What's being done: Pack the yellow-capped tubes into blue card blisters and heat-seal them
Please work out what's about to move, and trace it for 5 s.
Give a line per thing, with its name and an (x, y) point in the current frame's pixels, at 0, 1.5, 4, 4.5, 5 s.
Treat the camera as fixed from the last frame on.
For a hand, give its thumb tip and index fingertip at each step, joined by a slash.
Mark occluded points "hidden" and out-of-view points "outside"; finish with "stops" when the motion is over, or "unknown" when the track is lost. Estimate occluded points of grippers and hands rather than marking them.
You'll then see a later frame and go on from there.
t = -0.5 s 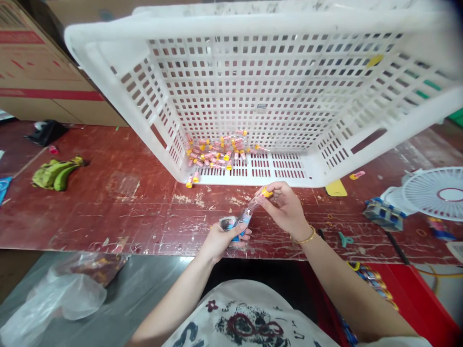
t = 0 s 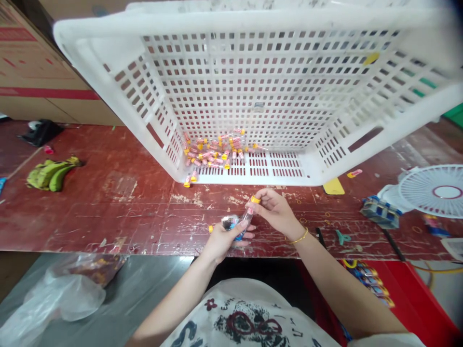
stack of blue printed sleeves: (231, 226) (250, 228) (209, 180) (200, 223) (211, 224)
yellow-capped tube: (251, 208) (359, 258) hidden hidden hidden
left hand: (248, 222)/(250, 222) (266, 226)/(264, 221) (218, 176)/(222, 179) (208, 216)/(214, 212) (215, 215)/(221, 212)
right hand: (251, 205)/(255, 202) (339, 259)/(370, 251) (181, 217)/(181, 219) (241, 149)/(240, 143) (234, 148)/(229, 144)

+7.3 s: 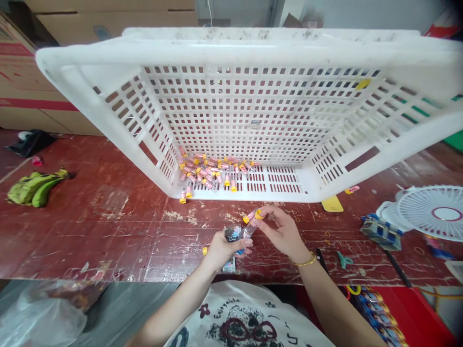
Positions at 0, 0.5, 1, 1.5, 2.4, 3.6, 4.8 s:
stack of blue printed sleeves: (234, 239) (234, 234) (239, 236) (237, 237) (248, 229) (262, 243) (237, 256)
yellow-capped tube: (254, 223) (264, 221) (262, 235) (261, 215) (268, 236) outside hidden
yellow-capped tube: (250, 216) (250, 216) (250, 216) (250, 216) (250, 216) (250, 216) (267, 227)
left hand: (253, 240)/(248, 238) (249, 228)/(249, 234) (249, 227)/(251, 235) (255, 241)/(252, 239) (269, 233)/(268, 231) (280, 252)/(272, 243) (249, 251)/(249, 252)
right hand: (257, 222)/(260, 219) (265, 215)/(267, 216) (250, 227)/(255, 224) (260, 212)/(267, 211) (260, 251)/(269, 223) outside (257, 221)/(254, 209)

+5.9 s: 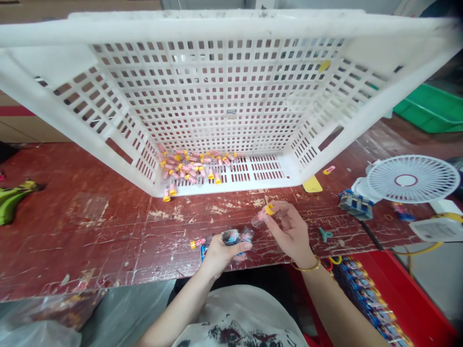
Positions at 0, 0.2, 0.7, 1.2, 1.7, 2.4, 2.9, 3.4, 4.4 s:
stack of blue printed sleeves: (234, 239) (233, 238) (238, 230) (242, 229) (246, 235) (266, 246) (239, 237) (206, 235) (230, 238)
yellow-capped tube: (263, 215) (255, 224) (249, 238) (259, 233) (276, 238) (389, 321) hidden hidden hidden
yellow-capped tube: hidden hidden hidden hidden hidden hidden hidden (231, 184) (238, 232)
left hand: (253, 244)/(246, 240) (253, 244)/(246, 241) (255, 225)/(258, 228) (261, 231)/(260, 231) (259, 233)/(259, 230) (281, 247)/(275, 247) (250, 234)/(251, 234) (219, 230)/(220, 231) (244, 227)/(251, 231)
right hand: (265, 220)/(270, 215) (260, 230)/(262, 224) (251, 249)/(252, 226) (250, 250)/(261, 221) (269, 252)/(286, 229) (372, 316)/(399, 316) (294, 230)/(296, 228) (231, 184)/(232, 182) (247, 223)/(244, 221)

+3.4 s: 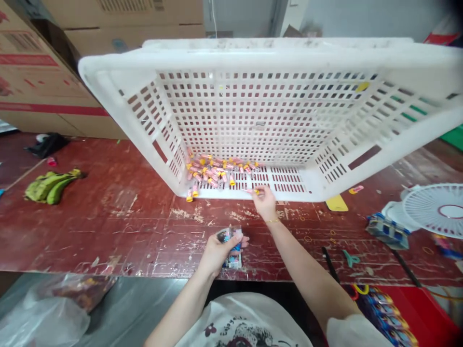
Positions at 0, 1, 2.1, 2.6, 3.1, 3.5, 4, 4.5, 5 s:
stack of blue printed sleeves: (231, 239) (255, 246) (263, 243) (281, 273) (282, 269) (260, 249) (244, 240) (253, 239) (268, 247)
yellow-capped tube: (255, 192) (264, 241) (285, 244) outside hidden hidden hidden hidden hidden
yellow-capped tube: hidden hidden hidden hidden hidden hidden (269, 193) (277, 220) (286, 220)
left hand: (245, 236)/(243, 237) (272, 237)/(276, 242) (280, 244)/(280, 244) (302, 287)/(291, 279) (300, 273)/(291, 269) (276, 247)/(272, 248) (257, 234)/(258, 235) (275, 247)/(266, 242) (279, 245)/(280, 246)
right hand: (254, 192)/(255, 190) (276, 233)/(271, 231) (273, 259)/(288, 233) outside outside (281, 205)/(281, 201) (270, 194)/(269, 190) (277, 229)/(284, 218) (285, 228)/(293, 217)

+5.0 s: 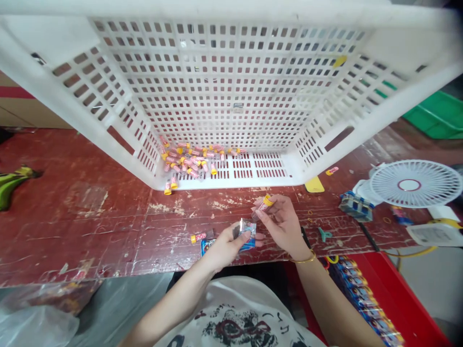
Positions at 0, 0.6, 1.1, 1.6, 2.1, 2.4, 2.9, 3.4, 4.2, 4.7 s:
stack of blue printed sleeves: (245, 234) (241, 231) (240, 224) (240, 228) (242, 230) (245, 226) (247, 228) (250, 233) (265, 238) (230, 227)
yellow-capped tube: (262, 206) (262, 213) (252, 232) (256, 233) (255, 234) (260, 233) (263, 235) (288, 236) hidden hidden
left hand: (256, 231)/(257, 232) (260, 236)/(255, 235) (257, 216)/(261, 218) (252, 219)/(259, 227) (259, 227)/(259, 225) (264, 226)/(263, 227) (265, 232)/(264, 232) (264, 228)/(266, 226) (282, 240)/(275, 233) (241, 223)/(241, 226)
right hand: (261, 214)/(268, 203) (265, 220)/(269, 209) (247, 259)/(256, 215) (266, 217)/(265, 219) (260, 229)/(260, 223) (249, 250)/(262, 221) (251, 250)/(263, 223) (275, 248)/(295, 228) (385, 337)/(427, 342) (246, 172)/(244, 168)

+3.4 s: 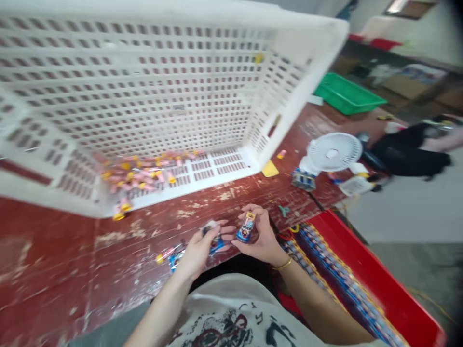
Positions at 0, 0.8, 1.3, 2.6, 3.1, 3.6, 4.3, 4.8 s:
stack of blue printed sleeves: (212, 235) (229, 234) (191, 236) (195, 229) (200, 228) (201, 226) (206, 228) (212, 235)
yellow-capped tube: hidden hidden hidden (211, 208) (213, 219) (216, 225) (224, 226) (381, 295)
left hand: (224, 226)/(228, 223) (243, 231)/(240, 225) (201, 229)/(205, 230) (213, 228)/(209, 226) (211, 218)/(217, 216) (217, 220)/(221, 220) (218, 220)/(222, 218) (228, 234)/(223, 224)
right hand: (238, 241)/(251, 217) (342, 278)/(366, 268) (203, 174)/(200, 170) (211, 216)/(215, 203) (216, 210)/(219, 208) (209, 244)/(216, 215) (219, 242)/(226, 213) (363, 293)/(382, 292)

